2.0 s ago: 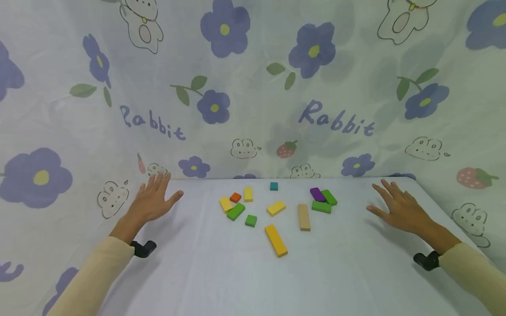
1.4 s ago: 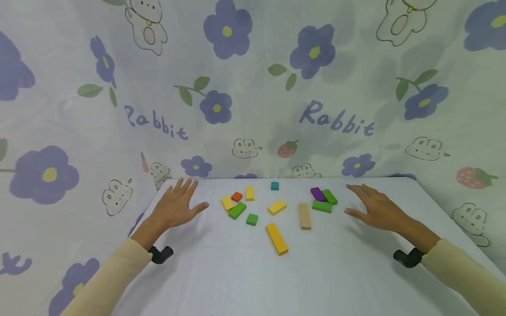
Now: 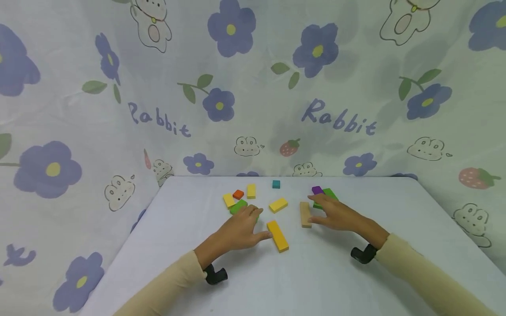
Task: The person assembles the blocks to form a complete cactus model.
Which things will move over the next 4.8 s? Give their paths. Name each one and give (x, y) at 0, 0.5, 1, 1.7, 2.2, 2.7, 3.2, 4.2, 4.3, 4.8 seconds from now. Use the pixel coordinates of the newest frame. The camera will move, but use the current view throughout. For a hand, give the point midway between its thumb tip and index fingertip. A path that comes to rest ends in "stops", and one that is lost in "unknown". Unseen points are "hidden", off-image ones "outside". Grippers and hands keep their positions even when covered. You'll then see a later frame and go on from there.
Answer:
long natural wood block: (305, 214) (305, 214) (305, 214) (305, 216) (304, 224) (301, 264) (294, 274) stops
left hand: (263, 224) (278, 237) (275, 240) (275, 241) (275, 239) (276, 237) (279, 239) (281, 239) (280, 239) (282, 244)
right hand: (305, 211) (300, 215) (299, 219) (299, 219) (297, 228) (293, 267) (286, 282) stops

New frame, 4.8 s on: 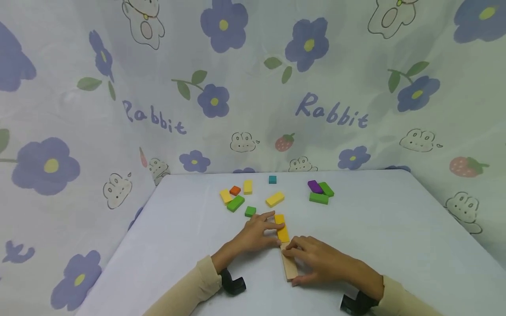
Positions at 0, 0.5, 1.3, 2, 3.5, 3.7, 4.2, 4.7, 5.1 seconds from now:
left hand: (279, 236) (280, 244) (280, 245) (280, 246) stops
right hand: (284, 273) (283, 272) (283, 274) (284, 275) (284, 268) (286, 250) (290, 214) (282, 191) (276, 183)

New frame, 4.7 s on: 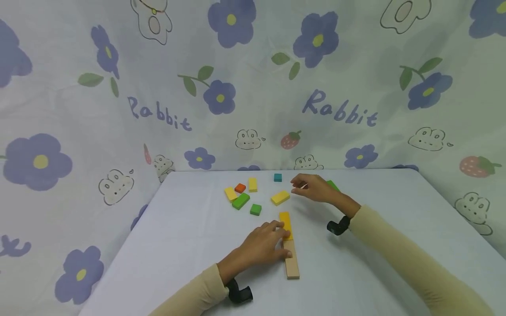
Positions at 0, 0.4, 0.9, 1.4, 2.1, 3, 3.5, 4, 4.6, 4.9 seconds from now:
small teal square block: (277, 177) (277, 177) (277, 177) (277, 177) (279, 180) (283, 182) (284, 202) (285, 207) stops
right hand: (288, 190) (282, 181) (278, 179) (275, 179) (276, 183) (281, 184) (282, 204) (281, 209) stops

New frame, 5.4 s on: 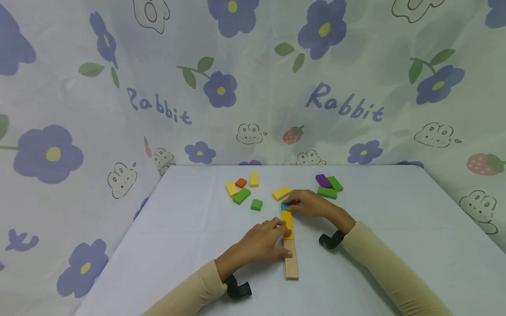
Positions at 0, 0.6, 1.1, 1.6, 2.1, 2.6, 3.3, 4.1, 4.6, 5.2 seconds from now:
right hand: (281, 209) (281, 209) (281, 209) (281, 208) (280, 209) (280, 209) (322, 190) (324, 196) (323, 198) (318, 204)

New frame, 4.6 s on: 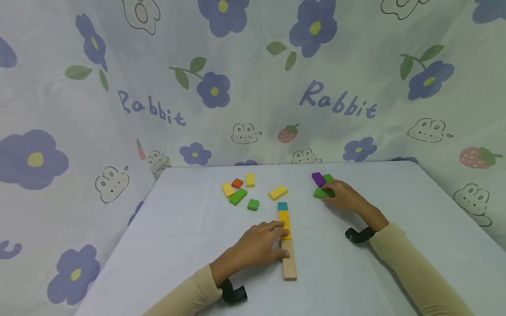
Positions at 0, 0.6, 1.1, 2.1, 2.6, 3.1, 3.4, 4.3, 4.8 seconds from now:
green rectangular block: (323, 194) (319, 199) (306, 212) (299, 219) stops
right hand: (320, 195) (315, 202) (301, 215) (293, 223) stops

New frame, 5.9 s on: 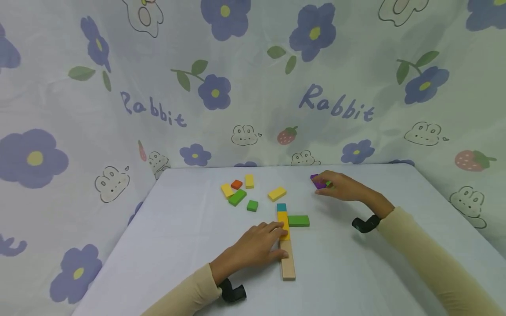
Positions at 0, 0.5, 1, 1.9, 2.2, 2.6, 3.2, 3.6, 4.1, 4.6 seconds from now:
purple rectangular block: (318, 182) (318, 182) (318, 182) (316, 180) (316, 180) (314, 174) (307, 179) (307, 187) (304, 196) (307, 201)
right hand: (311, 189) (319, 179) (315, 180) (314, 182) (314, 182) (311, 174) (305, 179) (306, 188) (302, 198) (305, 203)

